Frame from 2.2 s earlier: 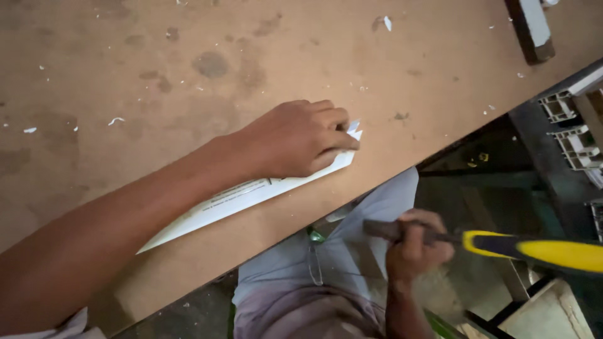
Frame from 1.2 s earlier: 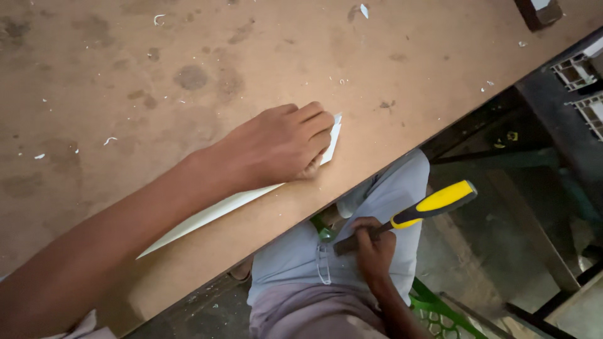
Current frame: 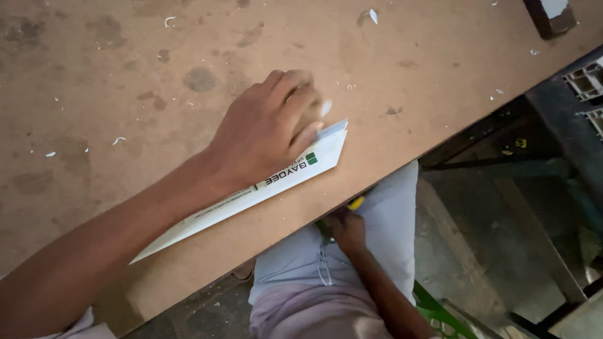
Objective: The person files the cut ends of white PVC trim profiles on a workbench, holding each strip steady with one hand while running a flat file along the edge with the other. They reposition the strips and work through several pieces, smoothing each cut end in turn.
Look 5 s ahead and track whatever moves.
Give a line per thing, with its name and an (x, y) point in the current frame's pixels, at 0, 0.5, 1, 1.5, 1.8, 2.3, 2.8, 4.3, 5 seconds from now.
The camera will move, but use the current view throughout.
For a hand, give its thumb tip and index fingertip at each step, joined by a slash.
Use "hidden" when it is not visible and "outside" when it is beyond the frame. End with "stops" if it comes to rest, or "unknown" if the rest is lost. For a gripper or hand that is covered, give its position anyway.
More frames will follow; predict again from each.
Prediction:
white PVC trim profile: (219, 211) (213, 223) (330, 144) (192, 213) (109, 249) (121, 220) (59, 212) (127, 218) (128, 218)
flat file with yellow and black handle: (353, 204) (355, 198) (339, 200) (379, 195) (373, 197) (386, 201) (458, 237) (402, 103) (395, 102)
left hand: (312, 131)/(313, 94) (319, 172)/(337, 130) (308, 180)/(352, 144) (210, 232)/(197, 171) (234, 214)/(214, 174) (240, 165)/(228, 144) (205, 175)/(198, 158) (288, 207)/(273, 188) (289, 208)/(276, 185)
right hand: (322, 202)/(320, 199) (324, 197)/(324, 198) (313, 200)/(314, 196) (347, 192)/(342, 193) (342, 199)/(336, 197) (353, 200)/(345, 197) (407, 218)/(402, 210) (341, 135)/(330, 134) (333, 136)/(324, 137)

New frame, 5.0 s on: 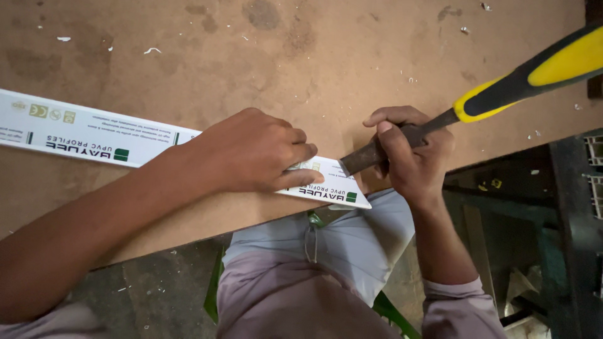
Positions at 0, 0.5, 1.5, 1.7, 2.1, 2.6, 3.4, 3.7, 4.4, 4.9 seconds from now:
white PVC trim profile: (141, 141) (144, 141) (162, 142) (171, 146) (170, 149) (173, 152) (137, 145) (152, 154) (176, 167) (217, 162)
flat file with yellow and black handle: (464, 110) (462, 113) (437, 237) (393, 234) (377, 226) (374, 225) (384, 265) (372, 294) (376, 287) (357, 329)
left hand: (316, 182)/(303, 155) (315, 182)/(297, 160) (327, 192)/(332, 162) (352, 213)/(362, 199) (354, 206)/(356, 198) (339, 204)/(355, 191) (302, 200)/(301, 152) (292, 176)/(293, 158) (325, 186)/(361, 141) (355, 192)/(376, 150)
right hand: (384, 124)/(373, 122) (383, 131)/(372, 131) (381, 229)/(375, 225) (355, 229)/(347, 223) (344, 223)/(336, 218) (340, 225)/(333, 220) (345, 235)/(344, 224) (352, 262)/(352, 254) (372, 279)/(375, 257) outside/(394, 304)

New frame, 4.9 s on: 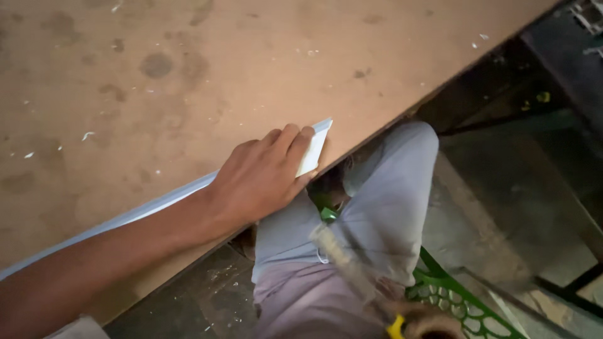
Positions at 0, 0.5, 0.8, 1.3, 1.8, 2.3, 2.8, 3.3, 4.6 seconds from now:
white PVC trim profile: (155, 204) (260, 162) (415, 139) (301, 151) (278, 150) (259, 147) (255, 147) (368, 100) (382, 118)
flat file with yellow and black handle: (382, 311) (399, 222) (392, 210) (378, 206) (359, 203) (358, 193) (355, 181) (352, 199) (354, 189)
left hand: (307, 180)/(308, 133) (385, 165)/(390, 123) (411, 160)/(418, 120) (406, 162)/(418, 120) (381, 158)/(388, 114) (373, 148)/(381, 100) (374, 136)/(380, 88) (364, 128)/(362, 84) (372, 145)/(377, 95)
right hand: (419, 323)/(415, 274) (404, 233)/(400, 203) (396, 223)/(393, 195) (385, 217)/(378, 187) (366, 212)/(360, 182) (369, 200)/(351, 168) (369, 191)/(352, 157) (351, 211)/(341, 187) (352, 215)/(352, 181)

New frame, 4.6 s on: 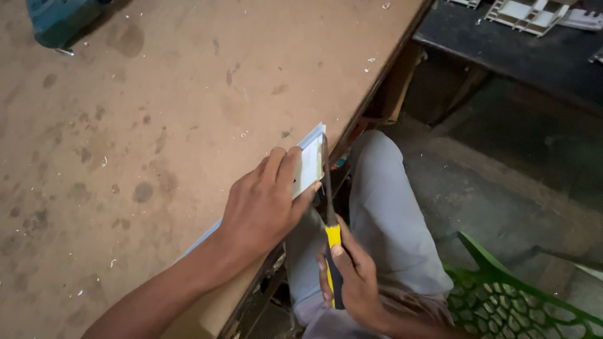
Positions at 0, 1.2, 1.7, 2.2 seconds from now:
white PVC trim profile: (309, 165) (282, 153) (255, 132) (246, 162)
flat file with yellow and black handle: (332, 224) (314, 210) (516, 199) (371, 244)
left hand: (312, 189)/(295, 149) (264, 197)/(262, 151) (273, 164)/(254, 128) (257, 189)/(233, 146)
right hand: (335, 249)/(330, 217) (326, 236)/(316, 204) (513, 219)/(465, 228) (373, 266)/(374, 248)

